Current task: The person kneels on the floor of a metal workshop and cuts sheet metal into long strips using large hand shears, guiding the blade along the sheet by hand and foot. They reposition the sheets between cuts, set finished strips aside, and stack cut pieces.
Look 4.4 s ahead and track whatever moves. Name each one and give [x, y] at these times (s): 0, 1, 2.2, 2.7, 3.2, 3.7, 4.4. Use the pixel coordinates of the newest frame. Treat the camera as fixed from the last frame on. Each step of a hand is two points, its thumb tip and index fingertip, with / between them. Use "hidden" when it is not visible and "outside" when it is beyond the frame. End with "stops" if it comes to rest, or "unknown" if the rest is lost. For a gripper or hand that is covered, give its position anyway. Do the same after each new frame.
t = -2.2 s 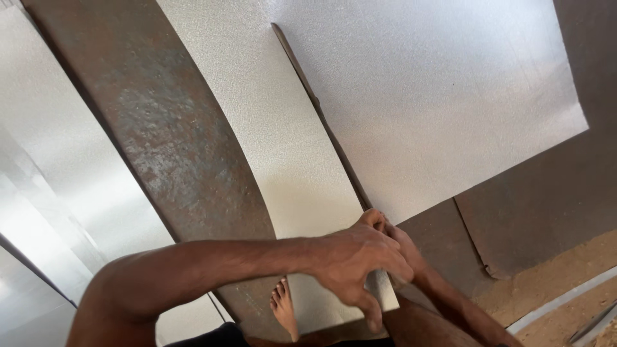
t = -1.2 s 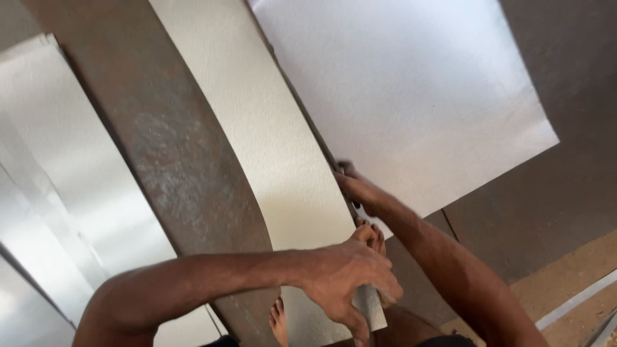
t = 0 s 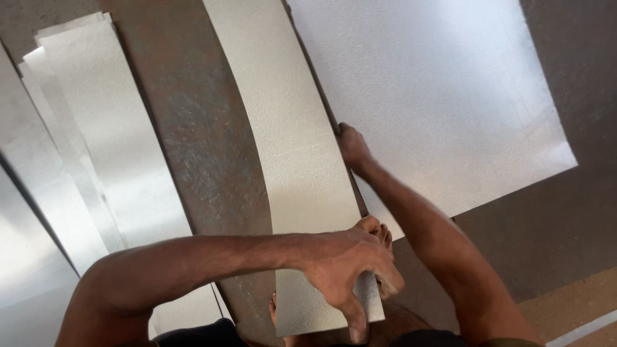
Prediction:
large metal hand shears: [310, 66] [306, 78] [333, 225] [321, 226] [377, 290] [380, 274] [375, 256]
large silver metal sheet: [439, 106] [439, 106] [439, 106] [438, 174] [364, 192] [354, 160] [345, 189]
long silver metal strip: [294, 149] [182, 192] [188, 246] stops
left hand: [353, 346]/[357, 297] [235, 318]/[226, 302] [310, 274]/[314, 263] [406, 223]/[395, 218] [315, 283]/[316, 270] [310, 189]/[313, 183] [304, 215]/[305, 205]
right hand: [331, 124]/[326, 131] [316, 139]/[326, 155] [397, 316]/[411, 311] [384, 309]/[402, 306] [383, 311]/[396, 305] [380, 310]/[388, 300] [364, 296]/[376, 296]

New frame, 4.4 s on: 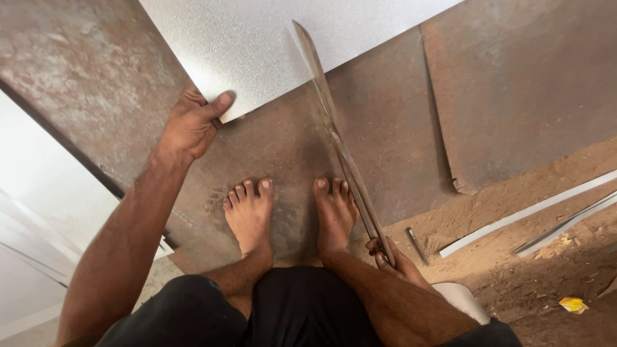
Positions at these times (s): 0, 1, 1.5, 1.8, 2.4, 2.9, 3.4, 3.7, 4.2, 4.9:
large metal hand shears: [337, 143] [337, 147] [336, 140] [335, 137] [324, 109] [324, 101] [308, 71] [302, 55] [272, 4] outside
large silver metal sheet: [275, 40] [279, 23] [297, 22] [306, 33] outside outside stops
long silver metal strip: hidden hidden hidden hidden [227, 65] [229, 70] [228, 70] [227, 70] [211, 49] outside
left hand: [228, 94]/[228, 77] [231, 87]/[225, 71] [246, 110]/[243, 95] [256, 129]/[255, 118] [266, 161]/[270, 153] [267, 165]/[268, 153] [274, 172]/[279, 165] [271, 175]/[278, 170] [277, 167]/[286, 165] [366, 95]/[326, 76]
right hand: [322, 190]/[339, 186] [330, 207]/[336, 213] [377, 254]/[372, 237] [372, 245]/[376, 246] [371, 228]/[371, 211] [366, 219]/[370, 205] [358, 197]/[367, 199] [351, 182]/[351, 166] [347, 161]/[351, 144] [339, 150]/[346, 150]

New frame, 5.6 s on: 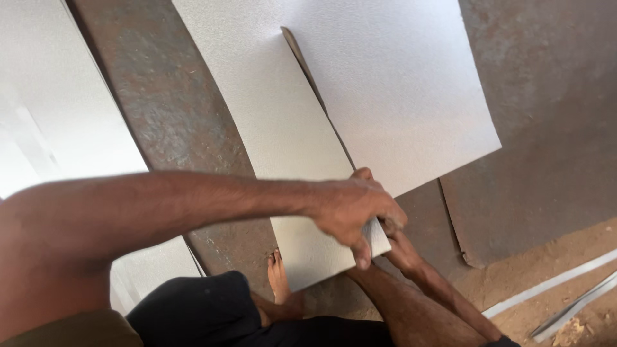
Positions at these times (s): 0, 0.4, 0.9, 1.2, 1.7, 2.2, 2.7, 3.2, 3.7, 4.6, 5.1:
large metal hand shears: [328, 118] [312, 92] [307, 83] [299, 63] [295, 55] [285, 36] [286, 36] [278, 21] [263, 1] [331, 147] [327, 203]
large silver metal sheet: [395, 92] [395, 92] [395, 92] [395, 92] [395, 92] [395, 92] [395, 92] [395, 92] [395, 92] [395, 92] [384, 138]
long silver metal strip: [284, 140] [279, 120] [277, 115] [273, 113] [264, 118] [257, 109] [229, 109] [213, 127] [212, 139] [110, 188] [159, 230]
left hand: [368, 271]/[388, 237] [367, 290]/[369, 250] [363, 316]/[393, 273] [364, 306]/[389, 266] [363, 324]/[384, 288] [353, 300]/[361, 262] [348, 337]/[357, 297] [361, 321]/[338, 272] [342, 306]/[327, 267] [211, 290]/[205, 273] [371, 196]/[358, 187]
right hand: [362, 234]/[357, 215] [355, 230]/[357, 211] [364, 181]/[346, 183] [338, 172]/[340, 165] [331, 139]/[338, 129] [325, 121]/[322, 134] [293, 61]/[306, 55] [291, 64]/[291, 82] [282, 53]/[286, 72] [370, 248]/[385, 231] [394, 293]/[403, 287]

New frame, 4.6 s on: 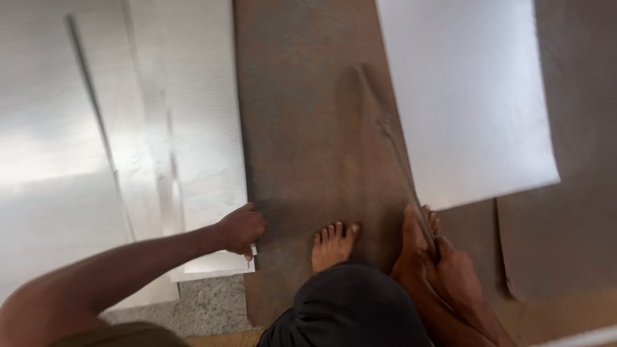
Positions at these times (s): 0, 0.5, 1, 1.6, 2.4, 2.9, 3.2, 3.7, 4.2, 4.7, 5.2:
large metal hand shears: [395, 152] [369, 211] [375, 238] [371, 219] [413, 277] [421, 264] [414, 235] [415, 231] [415, 232] [411, 229] [406, 233]
large silver metal sheet: [468, 96] [460, 134] [459, 123] [474, 65] [444, 131] [411, 133] [408, 149] [407, 158] [394, 165] [398, 158] [403, 148]
long silver metal strip: [202, 135] [271, 157] stops
left hand: [248, 262]/[245, 244] [428, 202]/[409, 197] [418, 191]/[396, 184] [422, 181]/[414, 174] [371, 180]/[371, 169] [354, 159]/[353, 147] [353, 165]/[352, 153] [354, 164]/[353, 153] [355, 165]/[354, 152] [356, 164]/[353, 150] [357, 166]/[347, 151]
right hand: [417, 253]/[432, 242] [423, 315]/[434, 311] [414, 317]/[424, 306] [414, 314]/[427, 307] [427, 314]/[434, 307] [405, 251]/[407, 259] [402, 253]/[403, 259] [406, 248]/[403, 260] [404, 247]/[402, 259] [402, 249]/[400, 258] [399, 251]/[398, 260]

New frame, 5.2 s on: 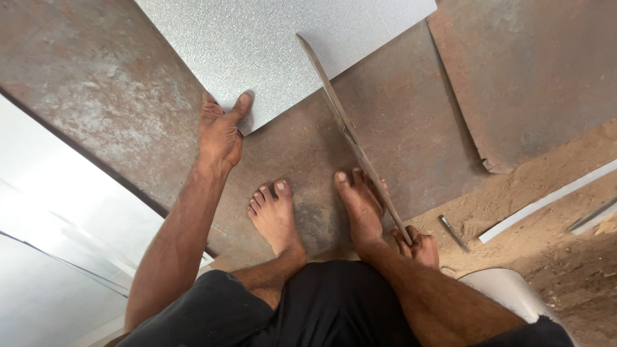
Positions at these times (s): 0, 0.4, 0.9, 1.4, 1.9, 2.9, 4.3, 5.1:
large metal hand shears: [353, 143] [355, 133] [352, 119] [346, 109] [333, 80] [300, 32] outside outside
large silver metal sheet: [280, 46] [292, 51] [341, 27] [352, 16] outside stops
long silver metal strip: hidden hidden [251, 73] [247, 74] [250, 78] [236, 67] [165, 26] [139, 5]
left hand: [247, 96]/[230, 78] [271, 133]/[258, 113] [276, 141]/[265, 119] [282, 148]/[273, 129] [297, 169]/[290, 148] [303, 179]/[310, 169] [360, 240]/[402, 190] [355, 267]/[406, 200]
right hand: [342, 176]/[359, 171] [341, 175]/[357, 172] [350, 181]/[356, 176] [394, 215]/[404, 219] [386, 199]/[393, 191] [373, 173]/[385, 176] [359, 149]/[354, 142] [350, 104]/[354, 85]

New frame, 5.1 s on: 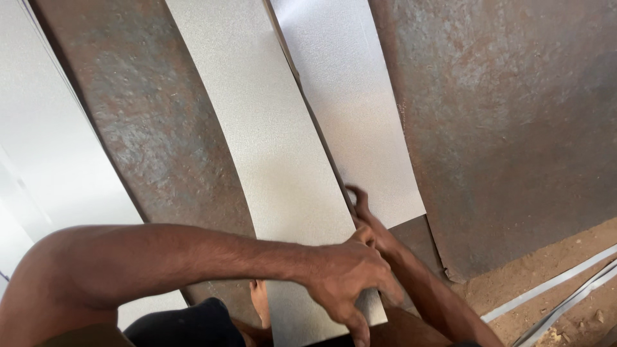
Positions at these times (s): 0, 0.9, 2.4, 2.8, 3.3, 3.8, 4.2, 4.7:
large metal hand shears: [304, 94] [289, 57] [280, 33] [283, 72] [313, 174] [302, 203] stops
large silver metal sheet: [349, 111] [349, 111] [349, 111] [349, 111] [349, 111] [349, 111] [361, 151] [506, 279]
long silver metal strip: [275, 154] [255, 155] [218, 194] [137, 169] [67, 203] [72, 188] stops
left hand: outside/[395, 300] outside/[377, 311] outside/[331, 314] [207, 321]/[204, 297] [193, 323]/[192, 307] [176, 331]/[193, 310] [232, 283]/[234, 269] [268, 50]/outside
right hand: [353, 216]/[353, 201] [320, 159]/[328, 151] [286, 80]/[288, 95] [314, 165]/[333, 164] [362, 271]/[376, 260] [396, 219]/[419, 203] [408, 217]/[421, 214] [522, 301]/[525, 297]

